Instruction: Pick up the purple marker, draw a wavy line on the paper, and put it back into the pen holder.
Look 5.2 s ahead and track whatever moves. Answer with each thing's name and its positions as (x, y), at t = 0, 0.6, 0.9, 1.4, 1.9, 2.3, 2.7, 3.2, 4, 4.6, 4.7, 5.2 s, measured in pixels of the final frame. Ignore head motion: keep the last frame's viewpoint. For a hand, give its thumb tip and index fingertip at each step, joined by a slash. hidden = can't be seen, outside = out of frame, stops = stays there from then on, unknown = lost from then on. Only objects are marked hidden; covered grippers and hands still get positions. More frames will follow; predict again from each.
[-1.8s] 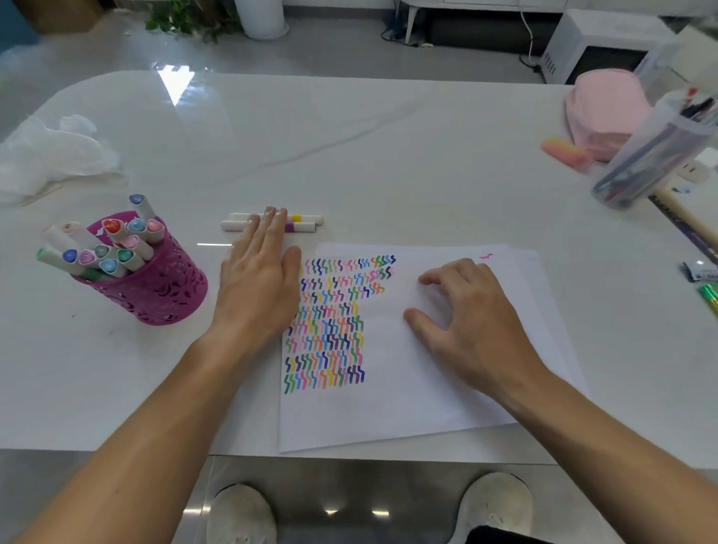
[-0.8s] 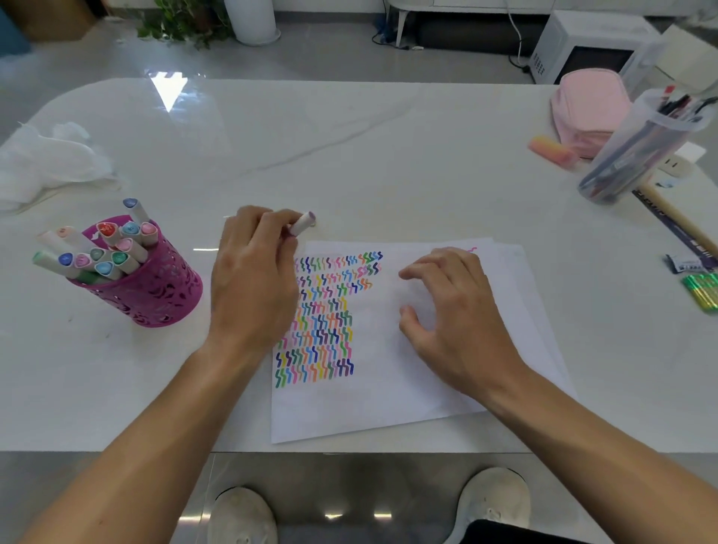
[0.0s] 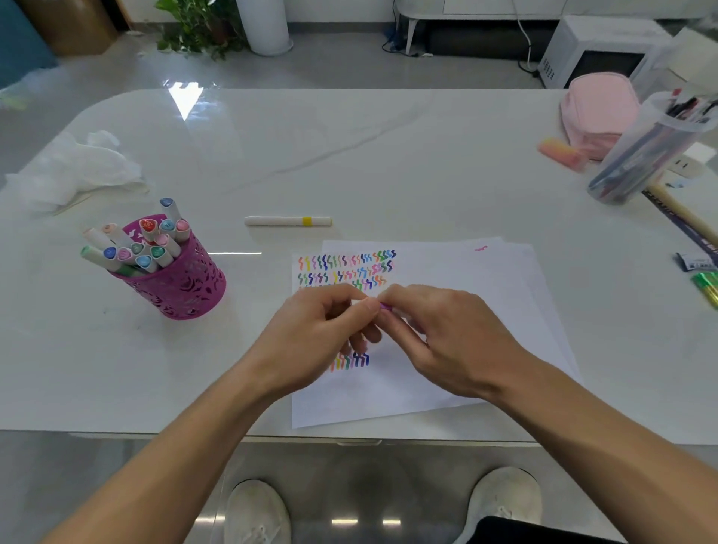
white marker with purple band: (395, 313) (398, 315) (403, 313) (438, 296) (436, 271) (431, 275) (434, 276) (449, 270) (426, 302) (406, 286) (411, 284) (405, 281)
left hand: (372, 300)/(380, 322) (367, 293)/(366, 328) (361, 288)/(365, 317) (364, 299)/(368, 306) (374, 310)/(384, 285) (375, 307)/(383, 289) (374, 307)/(382, 288) (369, 313)/(378, 295) (378, 330)/(379, 316) (373, 309)/(361, 335) (373, 306)/(361, 333) (365, 300)/(361, 325)
right hand: (378, 309)/(380, 316) (370, 307)/(377, 314) (366, 300)/(366, 304) (439, 279)/(410, 274) (406, 260)/(411, 252) (400, 268)/(415, 274) (404, 273)/(422, 278) (420, 252)/(435, 261) (413, 289)/(403, 305) (391, 273)/(392, 292) (394, 273)/(392, 294) (385, 272)/(382, 290)

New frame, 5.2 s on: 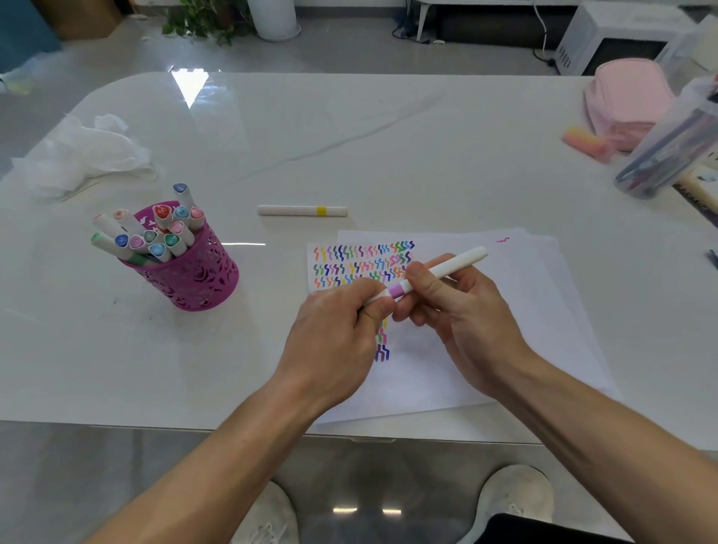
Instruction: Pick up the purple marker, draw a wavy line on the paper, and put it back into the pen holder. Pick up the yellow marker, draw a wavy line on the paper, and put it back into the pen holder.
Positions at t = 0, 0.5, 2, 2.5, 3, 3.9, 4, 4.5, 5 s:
white marker with purple band: (429, 275) (437, 268) (133, 216) (178, 200) stops
white marker with yellow band: (302, 211) (302, 211) (302, 211) (302, 211) (302, 211) (305, 241) (306, 239) (400, 263) (413, 314)
left hand: (386, 294)/(381, 321) (393, 287)/(383, 309) (138, 218)/(117, 178) (287, 263)/(308, 224) (316, 238)/(314, 201) (312, 238)/(318, 220) (311, 234)/(317, 225) (378, 256)/(376, 243) (396, 303)/(392, 325)
right hand: (410, 265)/(407, 284) (416, 263)/(408, 284) (403, 256)/(391, 267) (427, 258)/(417, 262) (458, 288)/(454, 272) (456, 288)/(453, 272) (456, 288)/(453, 272) (403, 275)/(415, 223) (397, 318)/(397, 318)

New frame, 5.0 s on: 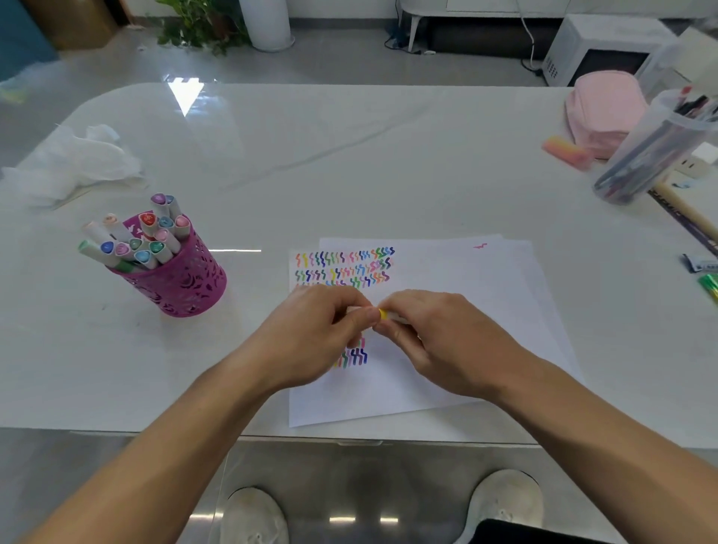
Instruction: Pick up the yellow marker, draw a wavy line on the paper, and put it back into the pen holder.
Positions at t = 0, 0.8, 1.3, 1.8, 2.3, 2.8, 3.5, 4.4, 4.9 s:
white marker with yellow band: (395, 317) (419, 294) (455, 270) (434, 268) (433, 271) (435, 271) (445, 259) (419, 264) (420, 266)
left hand: (377, 307)/(373, 329) (363, 285)/(364, 310) (376, 296)/(375, 306) (381, 303)/(380, 299) (380, 305)/(379, 298) (378, 302)/(376, 301) (362, 296)/(362, 282) (367, 286)/(375, 280) (365, 282)/(368, 285)
right hand: (379, 322)/(380, 322) (390, 283)/(393, 283) (412, 252)/(414, 265) (402, 261)/(419, 262) (401, 261)/(419, 267) (403, 269)/(423, 270) (408, 256)/(410, 254) (403, 254)/(403, 269) (396, 257)/(403, 274)

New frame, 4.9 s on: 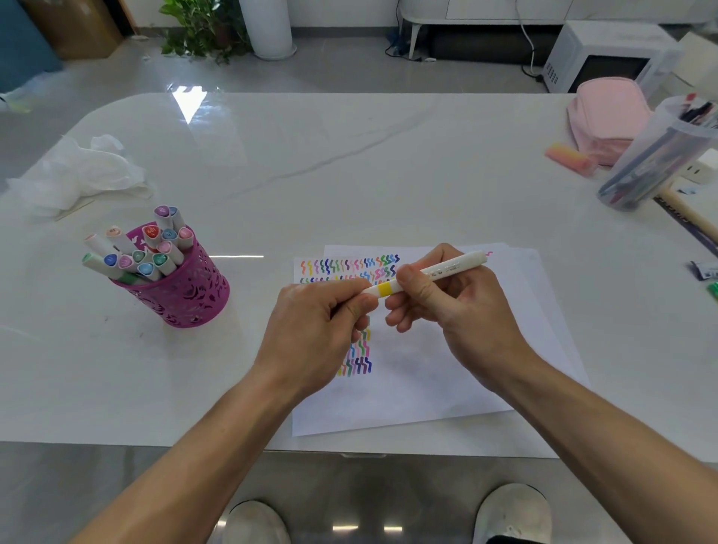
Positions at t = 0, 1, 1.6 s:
white marker with yellow band: (424, 276) (92, 203) (153, 226)
left hand: (369, 293)/(372, 296) (67, 188)/(55, 145) (122, 218)/(129, 195)
right hand: (400, 268)/(407, 285) (356, 291)/(363, 273) (360, 291)/(361, 276)

